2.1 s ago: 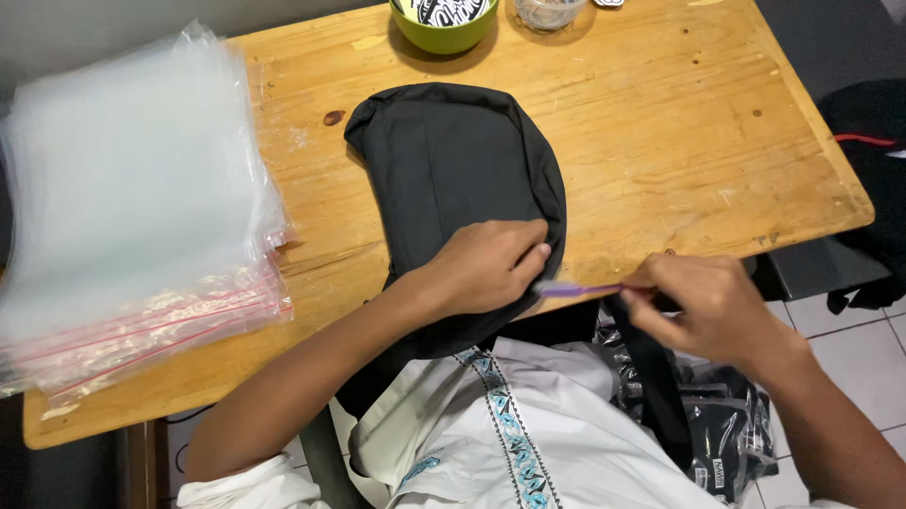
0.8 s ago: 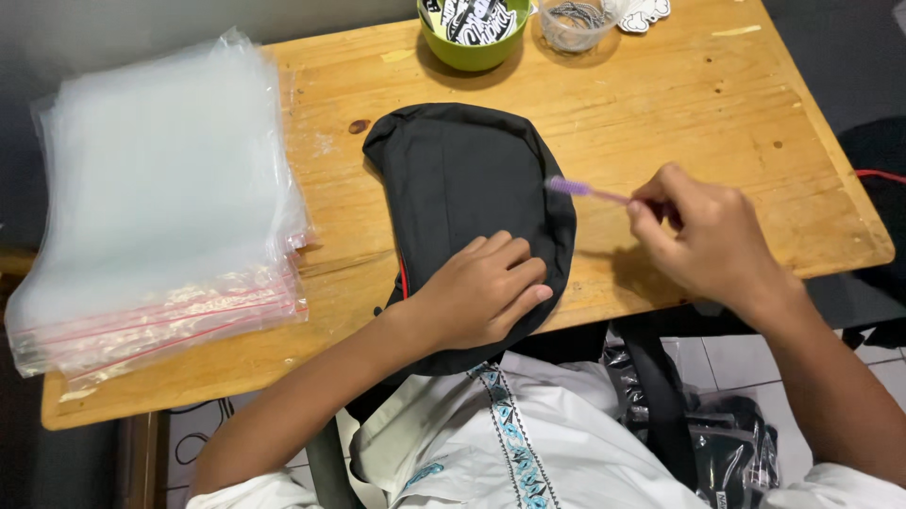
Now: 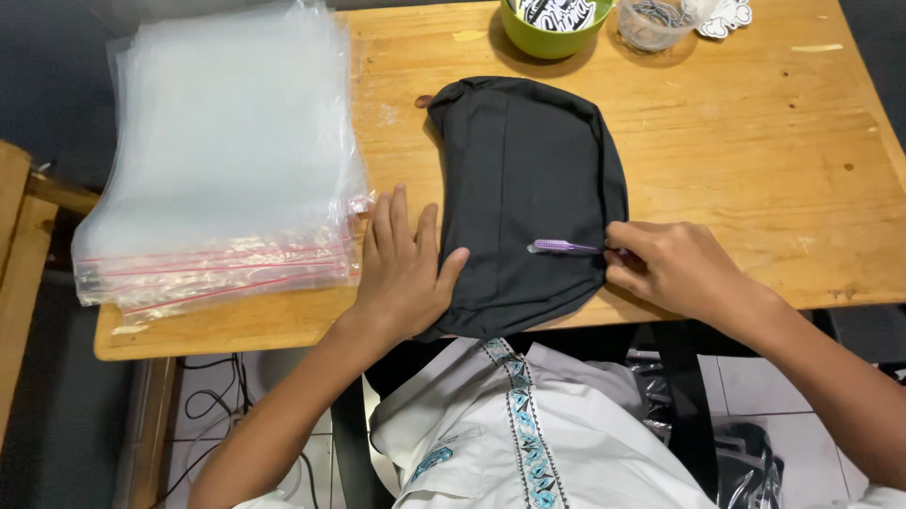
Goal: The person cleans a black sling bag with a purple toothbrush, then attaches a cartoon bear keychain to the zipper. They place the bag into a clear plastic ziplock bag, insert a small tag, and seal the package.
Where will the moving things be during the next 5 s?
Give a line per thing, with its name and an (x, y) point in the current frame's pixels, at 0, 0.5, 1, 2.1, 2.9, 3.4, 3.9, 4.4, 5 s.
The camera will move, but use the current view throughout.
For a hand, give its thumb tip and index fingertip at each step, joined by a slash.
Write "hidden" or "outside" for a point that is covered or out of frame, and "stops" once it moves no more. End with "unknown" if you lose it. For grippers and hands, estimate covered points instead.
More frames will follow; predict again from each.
black sling bag: (527, 201) (535, 193) (543, 192) (541, 201) (534, 206) (539, 209) (522, 162) (543, 204) (534, 210)
purple toothbrush: (597, 250) (539, 245) (550, 261) (538, 166) (549, 198) (465, 197) (620, 110) (645, 169) (783, 93)
left hand: (461, 252)/(429, 208) (453, 240)/(450, 206) (468, 235)/(459, 239) (460, 240)/(470, 208) (469, 254)/(468, 228) (411, 244)/(403, 246) (466, 213)/(465, 170) (522, 252)/(542, 213) (642, 159)/(649, 148)
right hand: (608, 265)/(616, 256) (545, 258)/(552, 250) (550, 271)/(557, 259) (546, 173)/(548, 158) (537, 226)/(563, 222) (468, 215)/(501, 215) (608, 144)/(607, 156) (673, 175)/(664, 170) (811, 89)/(821, 87)

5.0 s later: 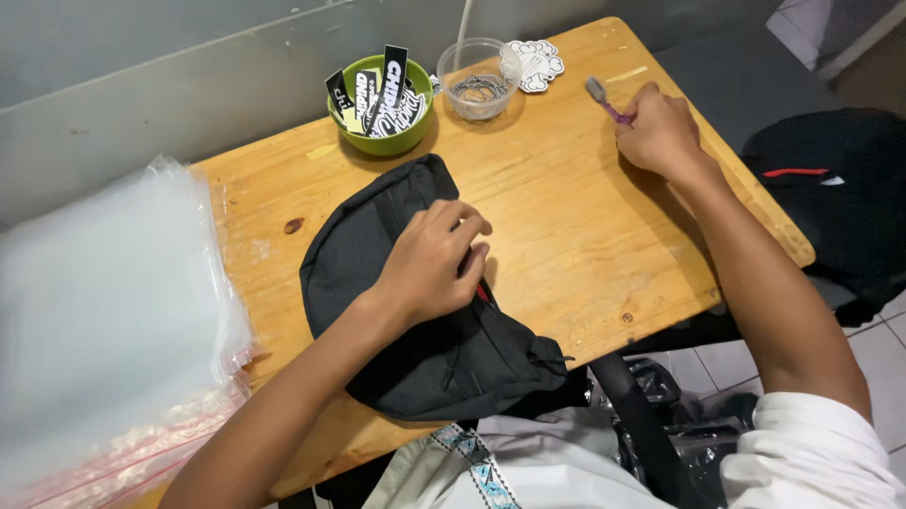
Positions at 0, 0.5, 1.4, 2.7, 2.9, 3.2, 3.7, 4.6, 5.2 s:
purple toothbrush: (620, 117) (627, 117) (640, 117) stops
cartoon bear keychain tag: hidden hidden hidden (403, 380) (392, 328) (381, 349) (390, 347) (388, 344) (407, 366)
thin metal ball chain: hidden hidden hidden (526, 313) (469, 263) (443, 275) (453, 279) (451, 280) (488, 322)
left hand: (482, 249)/(485, 236) (445, 128)/(443, 116) (490, 136)/(500, 99) (425, 309)/(426, 294) (404, 283)/(400, 266) (418, 303)/(416, 286) (418, 301)/(416, 286) (409, 302)/(411, 288) (421, 325)/(427, 313)
right hand: (624, 123)/(634, 118) (476, 102)/(475, 95) (552, 9)/(562, 7) (469, 265)/(454, 265) (450, 249)/(426, 210) (441, 281)/(431, 276) (442, 293)/(428, 291) (457, 255)/(450, 254) (523, 308)/(522, 301)

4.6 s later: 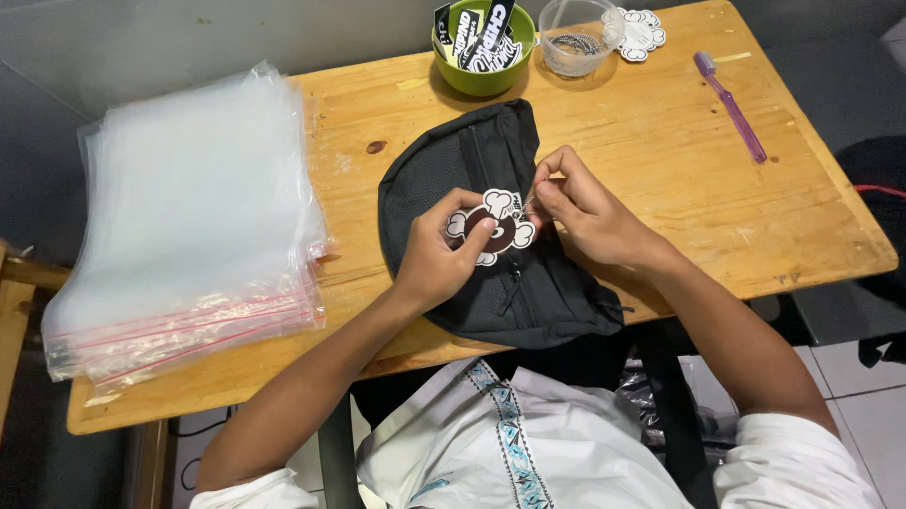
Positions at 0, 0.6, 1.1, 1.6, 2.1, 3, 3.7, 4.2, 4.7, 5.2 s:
black sling bag: (484, 247) (484, 247) (484, 247) (484, 247) (484, 247) (488, 220) stops
cartoon bear keychain tag: (490, 228) (500, 260) (527, 271) stops
thin metal ball chain: (531, 208) (557, 256) (560, 281) (569, 276) (590, 281) (598, 292) (600, 281) (591, 278) (593, 281) (610, 291)
left hand: (487, 221)/(492, 208) (490, 249)/(497, 239) (554, 292)/(552, 283) (565, 295)/(581, 271) (592, 295)/(596, 276) (590, 288)/(602, 291) (589, 283)/(593, 285) (590, 290)/(597, 288) (596, 284)/(595, 285) (596, 282)/(595, 285)
right hand: (542, 183)/(534, 183) (597, 247)/(596, 240) (579, 279)/(578, 275) (578, 283)/(589, 264) (610, 282)/(623, 267) (614, 292)/(614, 293) (613, 278)/(612, 283) (606, 269)/(601, 277) (602, 294)/(614, 293) (630, 286)/(633, 305)

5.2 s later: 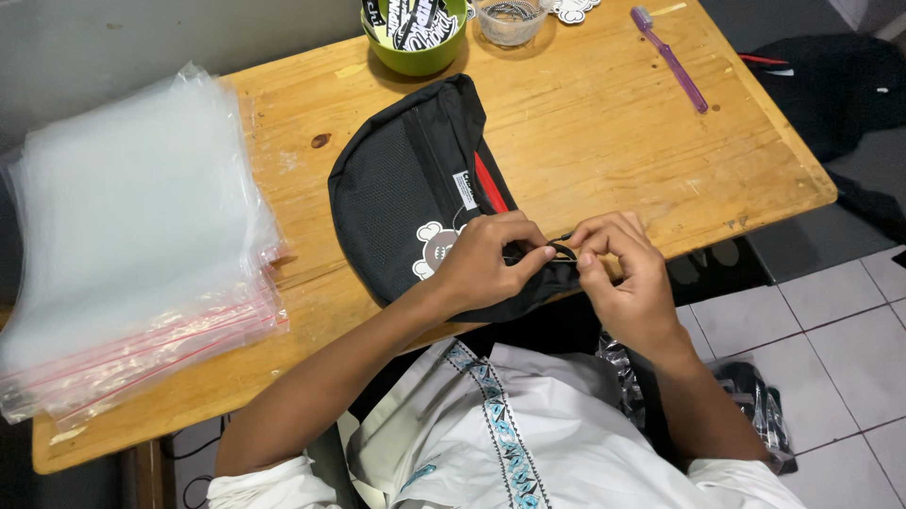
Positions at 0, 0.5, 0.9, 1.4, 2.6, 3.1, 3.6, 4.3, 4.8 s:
cartoon bear keychain tag: (439, 250) (439, 250) (459, 255) stops
thin metal ball chain: (562, 259) (503, 263) (505, 261) (516, 248) (511, 246) (508, 248) (514, 246) (506, 242) (505, 237)
left hand: (549, 252)/(548, 255) (480, 216)/(499, 200) (482, 239)/(462, 234) (510, 244)/(510, 241) (514, 253)/(518, 246) (509, 238)/(528, 233) (502, 227)/(507, 234) (508, 234)/(510, 230) (507, 233)/(509, 230)
right hand: (578, 251)/(584, 270) (519, 253)/(523, 240) (486, 270)/(509, 237) (529, 239)/(515, 237) (525, 246)/(521, 247) (518, 234)/(522, 238) (527, 231)/(532, 240) (515, 229)/(519, 244) (511, 236)/(512, 237)

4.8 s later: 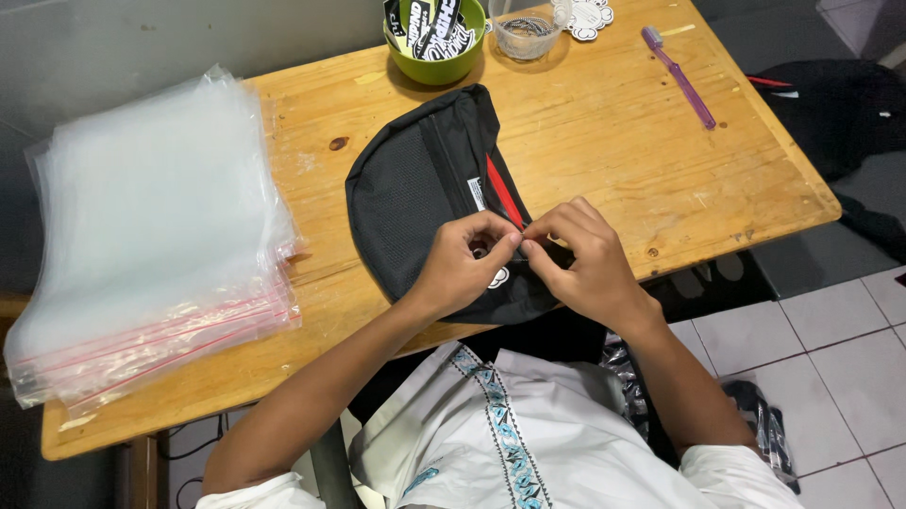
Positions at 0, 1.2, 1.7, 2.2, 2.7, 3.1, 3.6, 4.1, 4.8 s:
black sling bag: (447, 206) (447, 206) (447, 206) (447, 206) (444, 247) (451, 251) (630, 182) (725, 169) (722, 161)
cartoon bear keychain tag: (483, 254) (483, 254) (483, 254) (483, 254) (483, 254) (452, 295) (586, 159) (684, 117) (669, 118)
thin metal ball chain: (520, 240) (524, 246) (527, 249) (525, 262) (503, 315) (491, 327) (539, 201) (638, 106) (620, 114)
left hand: (520, 238)/(522, 235) (520, 245)/(522, 246) (519, 239)/(523, 242) (512, 247)/(519, 238) (467, 374)/(446, 385) (425, 394)/(409, 349) (525, 194)/(488, 135) (637, 93)/(596, 49) (205, 308)/(192, 278)
right hand: (525, 240)/(526, 241) (528, 246)/(530, 243) (535, 241)/(535, 248) (537, 245)/(540, 242) (488, 237)/(531, 241) (515, 153)/(518, 116) (748, 254)/(759, 243) (757, 266)/(772, 299) (305, 311)/(295, 281)

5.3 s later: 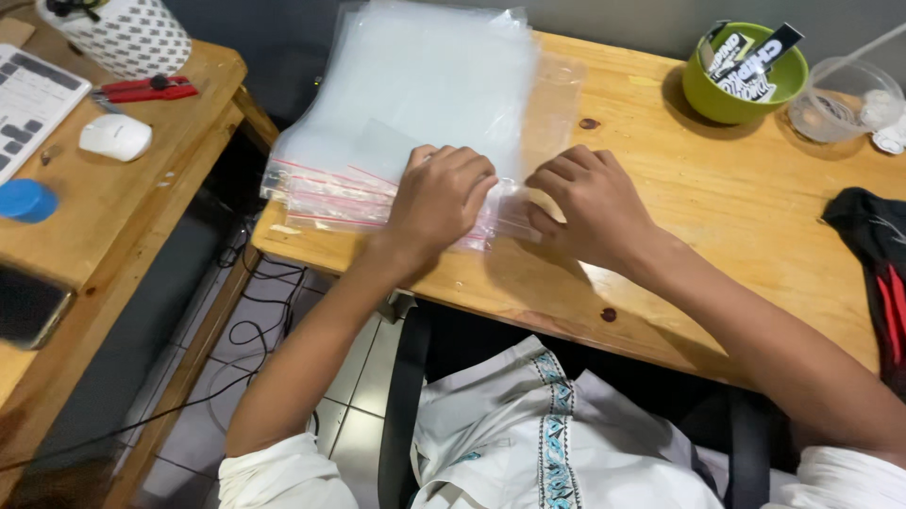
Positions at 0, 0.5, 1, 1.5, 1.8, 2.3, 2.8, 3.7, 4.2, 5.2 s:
black sling bag: (878, 276) (878, 276) (878, 276) (878, 276) (878, 276) outside outside outside outside outside
cartoon bear keychain tag: outside outside outside outside outside outside outside outside (795, 242) hidden
thin metal ball chain: (896, 238) (896, 238) (896, 238) (896, 238) (896, 238) (896, 238) (896, 238) outside (747, 213) hidden
clear plastic ziplock bag: (488, 148) (691, 219) (734, 224) (730, 231) (750, 247) (732, 264) (720, 241) (720, 241) (720, 241) (704, 229)
left hand: (494, 181)/(491, 178) (651, 321)/(687, 283) (707, 306)/(698, 303) (631, 297)/(644, 280) (663, 346)/(633, 294) (844, 318)/(817, 278) outside outside (838, 264)/(807, 292) (692, 354)/(686, 337)
right hand: (528, 207)/(531, 188) (739, 326)/(743, 308) (748, 336)/(761, 324) (814, 342)/(824, 322) (819, 373)/(862, 337) outside outside outside outside outside

